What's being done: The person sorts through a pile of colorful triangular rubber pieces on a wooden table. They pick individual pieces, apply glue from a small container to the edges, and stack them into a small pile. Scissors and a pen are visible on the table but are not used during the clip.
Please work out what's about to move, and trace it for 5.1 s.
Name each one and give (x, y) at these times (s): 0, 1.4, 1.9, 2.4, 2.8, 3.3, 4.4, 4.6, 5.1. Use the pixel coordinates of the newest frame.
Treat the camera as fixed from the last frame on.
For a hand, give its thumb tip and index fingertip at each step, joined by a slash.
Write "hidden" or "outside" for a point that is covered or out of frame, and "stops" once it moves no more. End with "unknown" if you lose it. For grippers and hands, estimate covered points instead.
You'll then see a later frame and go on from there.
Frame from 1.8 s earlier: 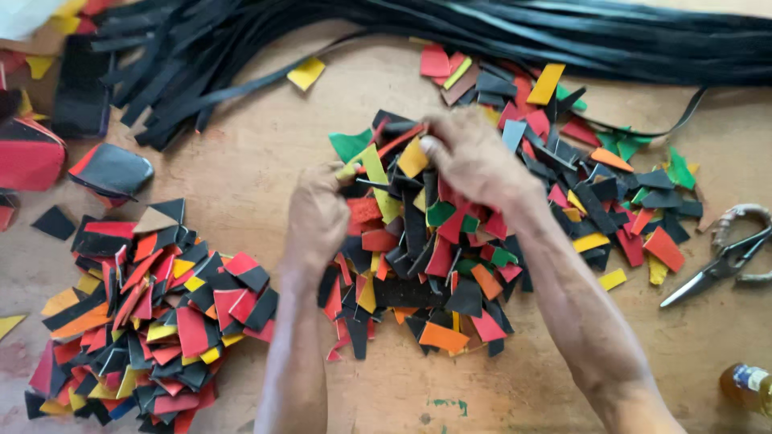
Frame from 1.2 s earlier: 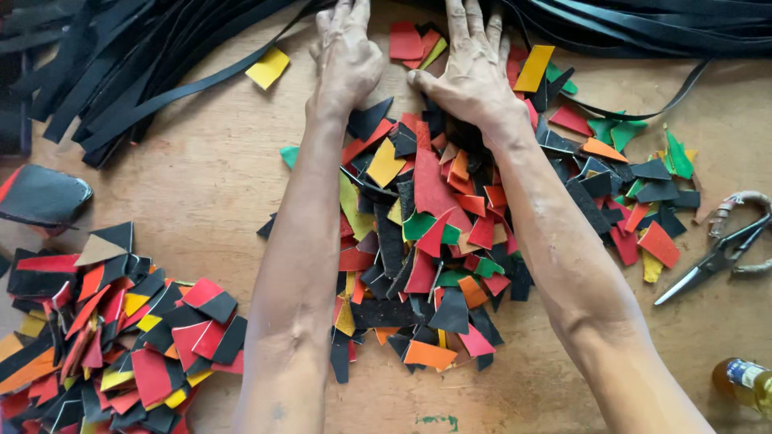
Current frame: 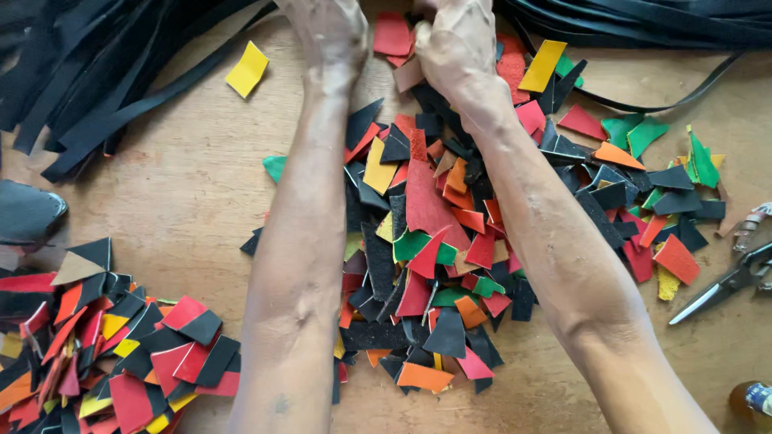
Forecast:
bundle of long black strips: (531, 10) hidden hidden (440, 1) (468, 40) stops
pile of colorful rubber scraps: (434, 247) (434, 247) (434, 247) (403, 250) (397, 292) (430, 324) (430, 324) (432, 327) (435, 360)
yellow rectangular rubber piece: (247, 69) (247, 69) (247, 69) (247, 69) (319, 148) (358, 216) stops

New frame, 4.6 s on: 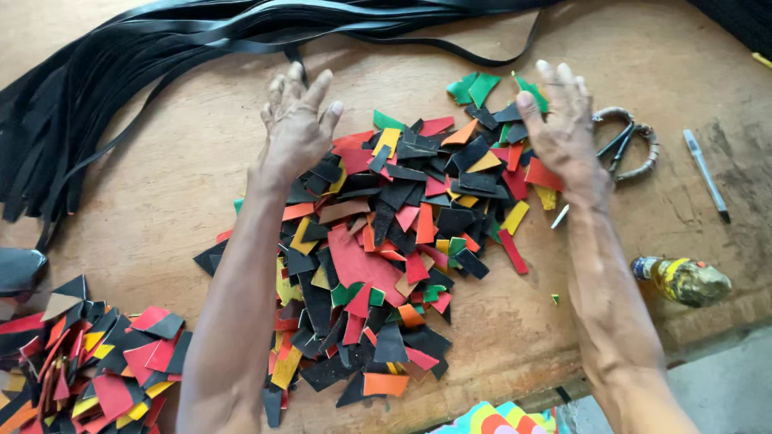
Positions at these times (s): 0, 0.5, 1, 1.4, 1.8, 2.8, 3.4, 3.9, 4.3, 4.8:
pile of colorful rubber scraps: (374, 247) (373, 264) (360, 285) stops
wide green rubber piece: (473, 89) (473, 89) (473, 89) (445, 97) (462, 148) (482, 177) (486, 183) (489, 187) (428, 179) (444, 245)
narrow green rubber piece: (387, 121) (387, 121) (387, 121) (387, 121) (387, 121) (395, 99) (438, 190) (410, 180) (420, 181) hidden
left hand: (345, 110)/(337, 83) (362, 180)/(354, 149) (331, 206)/(323, 171) (358, 101)/(347, 66) (335, 87)/(319, 85) (395, 105)/(388, 94) (424, 202)/(447, 169) (420, 185)/(414, 175) (436, 187)/(441, 176) (440, 256)/(441, 242)
right hand: (513, 98)/(534, 64) (456, 187)/(448, 146) (439, 194)/(439, 156) (445, 99)/(441, 75) (455, 165)/(451, 143) (485, 168)/(475, 158) (484, 230)/(481, 194) (489, 193)/(486, 189) (462, 204)/(463, 185) (489, 231)/(481, 213)

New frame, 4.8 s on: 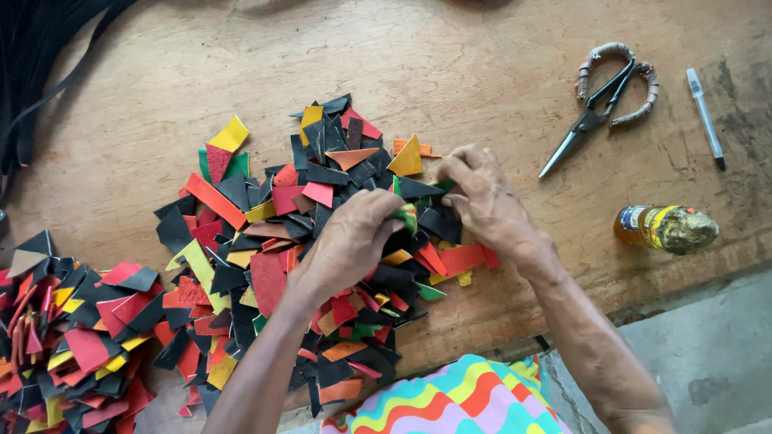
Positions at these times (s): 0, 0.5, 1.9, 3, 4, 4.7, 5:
yellow rectangular rubber piece: (230, 134) (230, 134) (230, 134) (230, 134) (230, 134) (219, 130) (233, 115)
wide green rubber piece: (404, 217) (377, 171) (345, 195) (319, 210) (309, 216) (102, 142) (110, 163)
left hand: (400, 228)/(400, 214) (390, 180)/(387, 166) (366, 194)/(360, 185) (336, 214)/(334, 192) (306, 230)/(289, 209) (91, 150)/(11, 133) (201, 161)/(188, 129)
right hand: (454, 200)/(445, 181) (424, 188)/(431, 170) (438, 231)/(437, 201) (451, 225)/(457, 210) (348, 212)/(344, 200) (228, 162)/(225, 145) (235, 139)/(225, 131)

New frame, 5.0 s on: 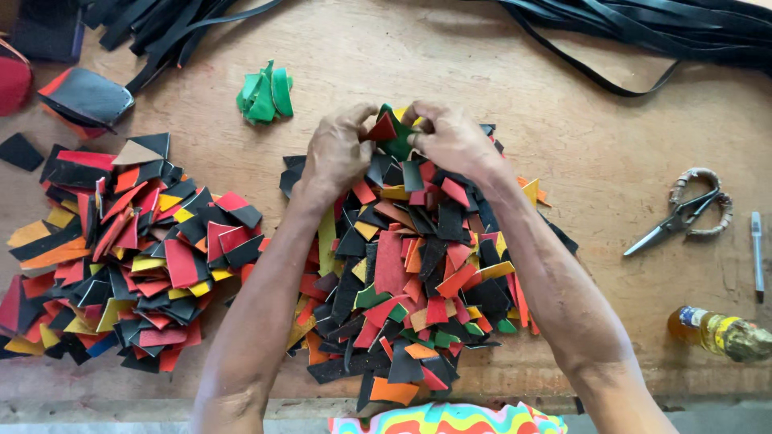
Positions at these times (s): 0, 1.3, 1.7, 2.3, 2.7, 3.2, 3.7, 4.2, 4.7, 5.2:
left hand: (370, 143)/(373, 112) (339, 251)/(333, 222) (388, 312)/(378, 295) (498, 337)/(501, 320) (461, 323)/(462, 302) (414, 374)/(414, 355) (416, 374)/(417, 356) (440, 350)/(444, 333) (353, 298)/(348, 283) (366, 304)/(360, 289)
right hand: (415, 139)/(406, 128) (538, 236)/(540, 208) (530, 316)/(552, 295) (526, 316)/(524, 304) (528, 338)/(534, 323) (459, 354)/(465, 341) (458, 355)/(463, 337) (472, 339)/(471, 327) (451, 342)/(450, 331) (486, 322)/(489, 316)

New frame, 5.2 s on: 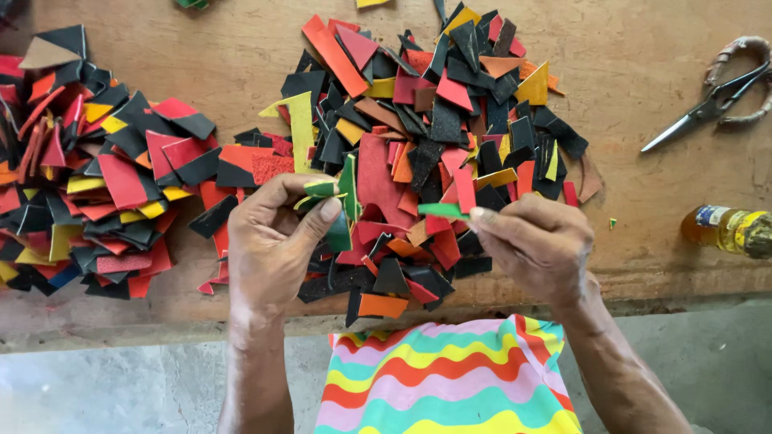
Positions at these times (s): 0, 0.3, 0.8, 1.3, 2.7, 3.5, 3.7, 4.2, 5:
scissors with wrapped handles: (707, 107) (707, 107) (707, 107) (707, 107) (707, 107) (707, 107) (707, 107) (728, 152) (653, 161)
pile of colorful rubber scraps: (402, 166) (402, 166) (402, 166) (402, 166) (402, 166) (388, 170) (397, 175) (419, 180) (412, 184)
yellow rectangular rubber piece: outside outside outside outside outside (401, 3) (426, 17) (470, 44) (470, 44)
pointed black rubber piece: outside outside outside outside outside outside (492, 12) (519, 33) (519, 33)
left hand: (336, 207)/(329, 191) (377, 237)/(375, 190) (367, 193)/(369, 157) (275, 44)/outside (271, 241)/(243, 219) (506, 27)/outside (490, 79)/(493, 23) (595, 239)/(630, 198) (541, 246)/(572, 207)
right hand: (476, 228)/(479, 219) (478, 251)/(474, 240) (427, 211)/(431, 169) (548, 152)/(565, 131) (312, 155)/(312, 119) (608, 221)/(658, 189) (547, 201)/(587, 165) (682, 169)/(711, 145) (626, 155)/(651, 144)

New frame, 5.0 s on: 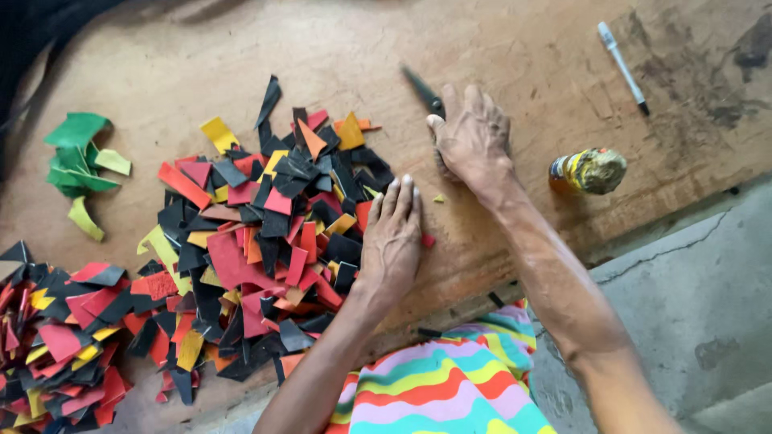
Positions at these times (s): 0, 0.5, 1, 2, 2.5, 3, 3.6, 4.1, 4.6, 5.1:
scissors with wrapped handles: (451, 121) (485, 194) (523, 178) (586, 178) stops
small glass glue jar: (573, 172) (573, 172) (573, 172) (461, 264) (474, 222) (484, 201) (463, 196) (454, 194) stops
glue-crusted yellow jar lid: (602, 170) (602, 170) (602, 170) (478, 258) (509, 170) (537, 162) (526, 163) stops
pile of colorful rubber scraps: (259, 247) (257, 246) (276, 242) (272, 250) stops
pointed black rubber piece: (269, 99) (269, 99) (299, 102) (311, 113) stops
left hand: (406, 238)/(412, 193) (368, 186)/(370, 161) (336, 156)/(331, 117) (496, 302)/(495, 252) (490, 244)/(481, 199) (460, 235)/(463, 181) (378, 256)/(369, 211) (372, 256)/(367, 209) (362, 212)/(354, 193) (345, 159)/(343, 153)
right hand: (430, 127)/(447, 106) (465, 193)/(487, 187) (508, 186)/(516, 165) (457, 271)/(462, 248) (496, 167)/(510, 136) (520, 163)/(542, 145) (458, 224)/(488, 149) (462, 247)/(462, 198) (461, 228)/(458, 194) (471, 234)/(472, 192)

